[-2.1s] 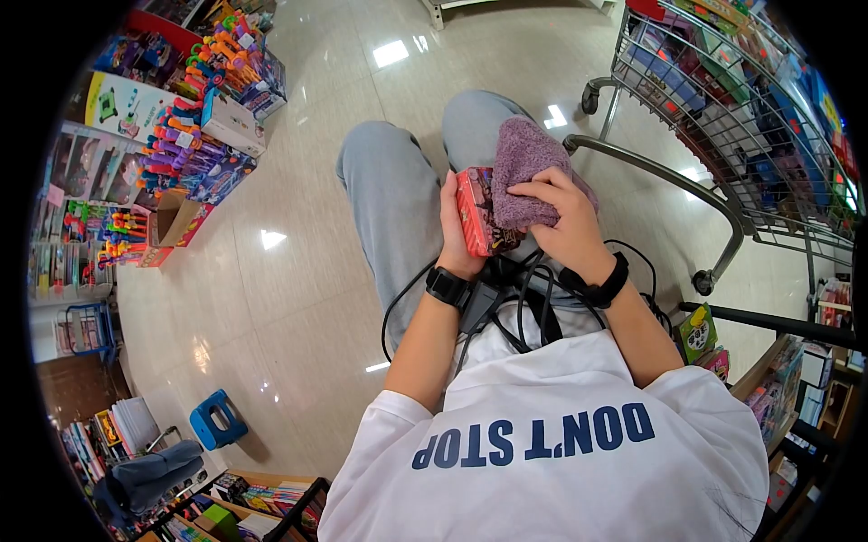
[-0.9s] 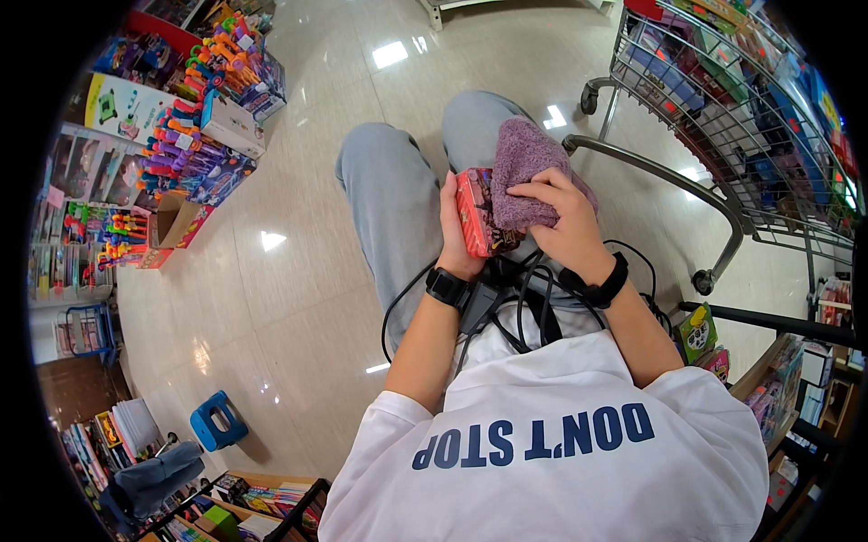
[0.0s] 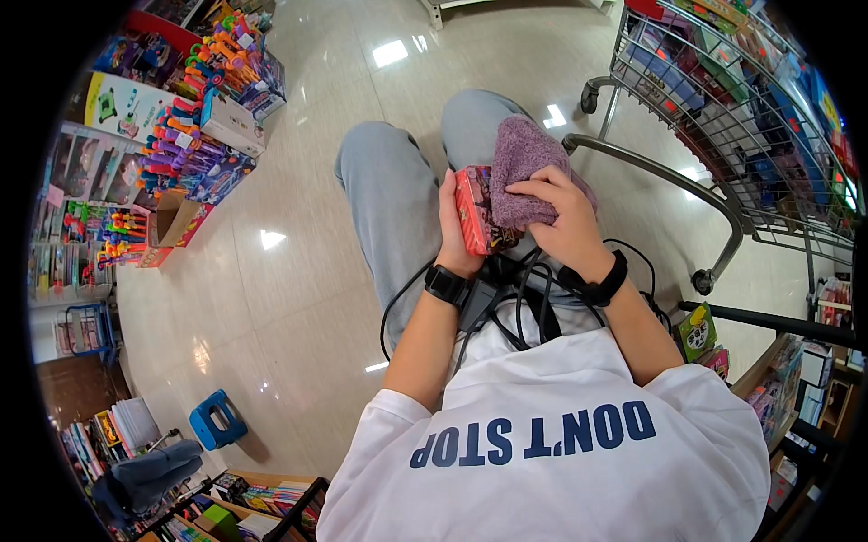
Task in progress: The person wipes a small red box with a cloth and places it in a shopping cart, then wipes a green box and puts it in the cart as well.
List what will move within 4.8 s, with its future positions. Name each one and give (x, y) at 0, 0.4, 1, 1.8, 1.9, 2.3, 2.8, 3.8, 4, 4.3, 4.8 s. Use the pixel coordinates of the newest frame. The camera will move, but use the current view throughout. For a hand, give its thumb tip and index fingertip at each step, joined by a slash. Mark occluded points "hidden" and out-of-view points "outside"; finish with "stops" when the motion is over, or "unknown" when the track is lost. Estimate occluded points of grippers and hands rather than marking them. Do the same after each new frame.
purple cloth: (532, 171) (532, 171) (532, 172) (531, 171) (531, 171) (531, 170) (531, 170) (532, 173) (538, 167) (532, 180) (567, 160)

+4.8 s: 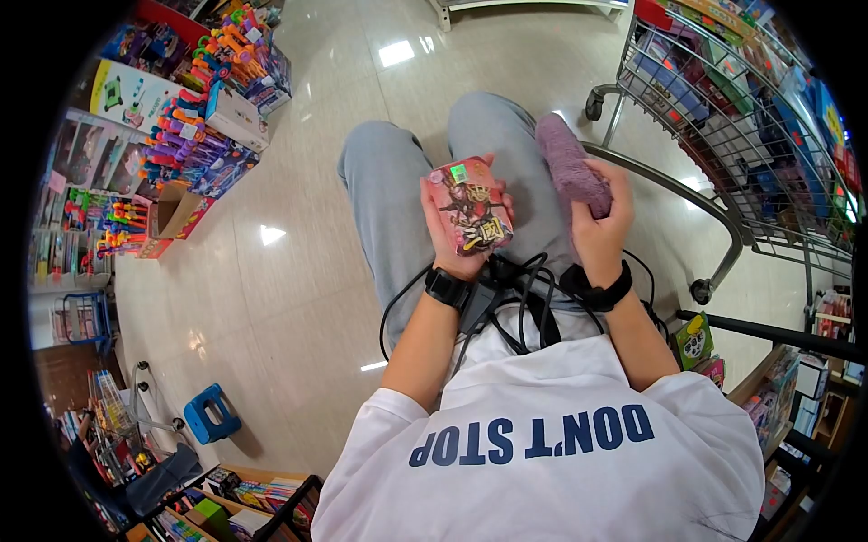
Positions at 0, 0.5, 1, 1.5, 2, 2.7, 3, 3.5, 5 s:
small red box: (471, 206) (487, 203) (454, 210) (455, 204) (460, 207) (479, 233) (478, 232) (447, 241) (427, 217)
purple cloth: (572, 167) (611, 164) (649, 152) (686, 160) (646, 146) (543, 213) (524, 220) (499, 223) (506, 233)
left hand: (422, 178)/(491, 159) (436, 179)/(484, 167) (426, 182)/(468, 157) (421, 183)/(470, 157) (417, 184)/(479, 159) (466, 205)/(505, 172) (453, 204)/(499, 179) (417, 205)/(462, 185) (391, 204)/(431, 178)
right hand: (582, 190)/(590, 164) (639, 176)/(658, 179) (702, 186)/(716, 167) (700, 192)/(744, 191) (668, 190)/(706, 171) (557, 209)/(566, 172) (542, 201)/(564, 195) (502, 235)/(517, 178) (506, 199)/(487, 202)

